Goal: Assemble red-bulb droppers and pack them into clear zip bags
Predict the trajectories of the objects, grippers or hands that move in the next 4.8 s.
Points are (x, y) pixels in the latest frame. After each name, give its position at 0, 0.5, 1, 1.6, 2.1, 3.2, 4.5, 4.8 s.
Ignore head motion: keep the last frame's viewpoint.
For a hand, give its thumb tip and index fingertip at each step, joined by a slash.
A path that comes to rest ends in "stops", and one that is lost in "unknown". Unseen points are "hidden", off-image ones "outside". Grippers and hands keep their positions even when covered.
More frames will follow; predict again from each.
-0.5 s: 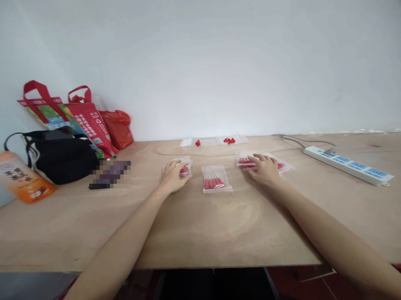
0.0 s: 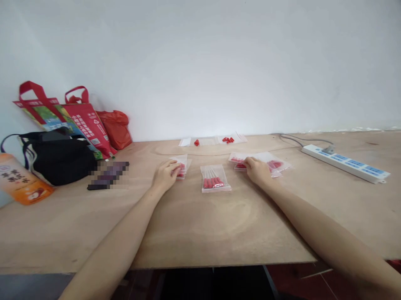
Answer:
clear zip bag of red droppers: (214, 179) (216, 181) (208, 175) (199, 172) (195, 172) stops
clear zip bag of red droppers: (239, 159) (215, 169) (209, 165) (200, 162) stops
clear zip bag of red droppers: (262, 171) (262, 171) (258, 169) (265, 166) (224, 175) (222, 173) stops
left hand: (180, 168)/(184, 166) (213, 190)/(218, 179) (203, 178)/(205, 174) (196, 177)/(196, 173) (212, 188)/(215, 173) (216, 184)/(219, 181) (214, 186)/(216, 185) (217, 188)/(217, 182)
right hand: (247, 164)/(244, 166) (244, 167)/(246, 160) (256, 162)/(256, 157) (267, 163)/(274, 157) (229, 173)/(231, 167) (227, 184)/(226, 176) (236, 183)/(232, 182) (234, 179)/(233, 183)

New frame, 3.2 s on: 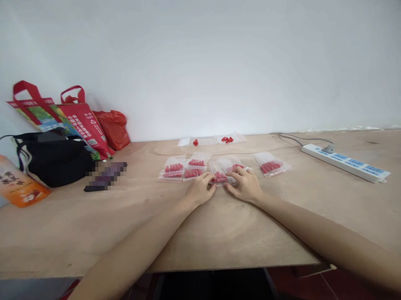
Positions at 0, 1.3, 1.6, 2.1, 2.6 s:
right hand: (226, 184)/(225, 176) (235, 183)/(231, 182) (233, 180)/(232, 183) (234, 179)/(233, 181) (236, 180)/(236, 183)

